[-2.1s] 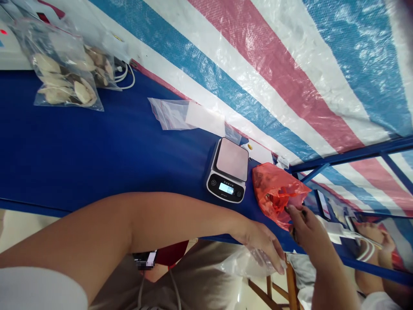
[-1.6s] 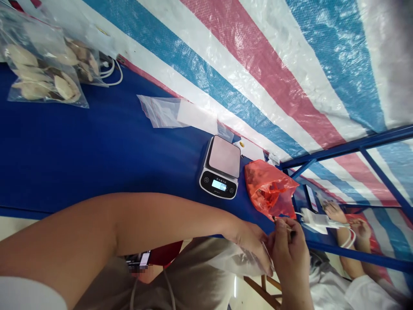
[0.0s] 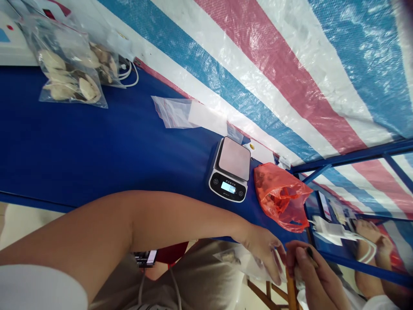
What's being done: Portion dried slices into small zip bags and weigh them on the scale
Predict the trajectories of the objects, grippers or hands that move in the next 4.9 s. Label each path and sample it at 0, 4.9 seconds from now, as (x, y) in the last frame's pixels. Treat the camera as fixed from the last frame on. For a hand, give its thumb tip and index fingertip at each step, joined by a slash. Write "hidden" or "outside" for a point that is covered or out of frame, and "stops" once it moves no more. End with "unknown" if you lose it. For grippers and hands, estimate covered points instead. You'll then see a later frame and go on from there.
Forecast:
small clear zip bag: (245, 260) (242, 165)
first handful of dried slices: (310, 253) (248, 165)
left hand: (276, 299)/(285, 269) (288, 244)/(278, 243)
right hand: (296, 251)/(285, 252) (289, 179)/(288, 185)

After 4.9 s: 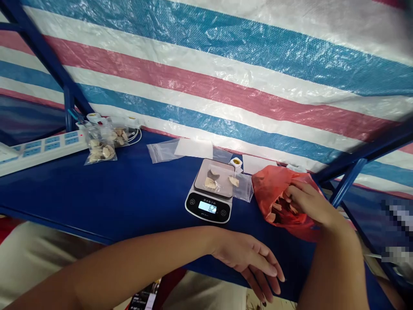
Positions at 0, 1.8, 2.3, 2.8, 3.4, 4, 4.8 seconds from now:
small clear zip bag: (227, 183) (220, 180) (211, 178) stops
small pale dried slice: hidden hidden (260, 182) (256, 176) (251, 182) (253, 176) (225, 178)
left hand: (282, 281)/(281, 284) (201, 167)/(201, 168) (194, 157)/(194, 161) (194, 157)/(194, 161) (195, 158)/(194, 161) (195, 158)/(195, 162) (193, 155)/(194, 159)
right hand: (283, 188)/(287, 197) (241, 185)/(246, 192) (249, 172)/(252, 178) (250, 176)/(250, 169) (245, 178)/(250, 176) (251, 170)/(257, 171) (273, 172)/(276, 175)

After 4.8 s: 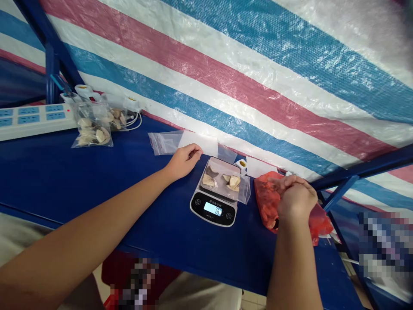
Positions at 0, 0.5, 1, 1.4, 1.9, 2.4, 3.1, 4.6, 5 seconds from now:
small pale dried slice: (234, 182) (234, 182) (234, 182) (234, 182) (235, 182) (276, 179) hidden hidden hidden
dark-edged dried slices: hidden hidden hidden hidden hidden hidden hidden (257, 203) (232, 180)
left hand: (201, 153)/(201, 156) (200, 150)/(182, 157) (200, 154)/(189, 157) stops
right hand: (284, 181)/(287, 185) (265, 169)/(265, 175) (249, 173)/(249, 180) (240, 177)/(243, 184) (238, 180)/(239, 186) (280, 181)/(275, 185) (297, 181)/(280, 184) (273, 205)/(269, 202) (256, 162)/(252, 168)

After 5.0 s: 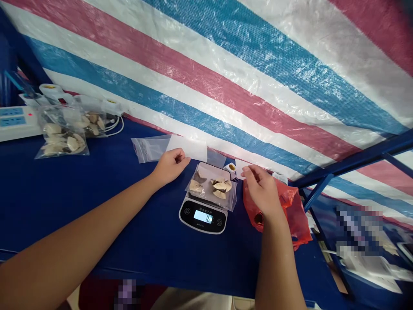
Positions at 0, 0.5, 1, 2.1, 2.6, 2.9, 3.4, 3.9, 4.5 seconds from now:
small clear zip bag: (212, 187) (212, 187) (212, 187) (214, 189) (239, 190) (238, 185) (216, 179) (215, 178) (224, 180)
dark-edged dried slices: (222, 186) (222, 186) (222, 186) (246, 192) (262, 185) (260, 187) (241, 186) (232, 180) (238, 181)
left hand: (189, 159)/(179, 163) (188, 158)/(179, 162) (188, 159)/(178, 162) (210, 197)/(206, 187) (236, 189)/(243, 189) (231, 184)/(237, 179) (204, 168)/(202, 161) (205, 171)/(201, 167) (226, 193)/(229, 180)
right hand: (245, 168)/(241, 173) (244, 169)/(241, 175) (232, 179)/(233, 174) (235, 185)/(239, 194) (257, 173)/(260, 182) (257, 174)/(259, 183) (239, 188)/(240, 178) (237, 182)/(233, 175) (238, 177)/(240, 175)

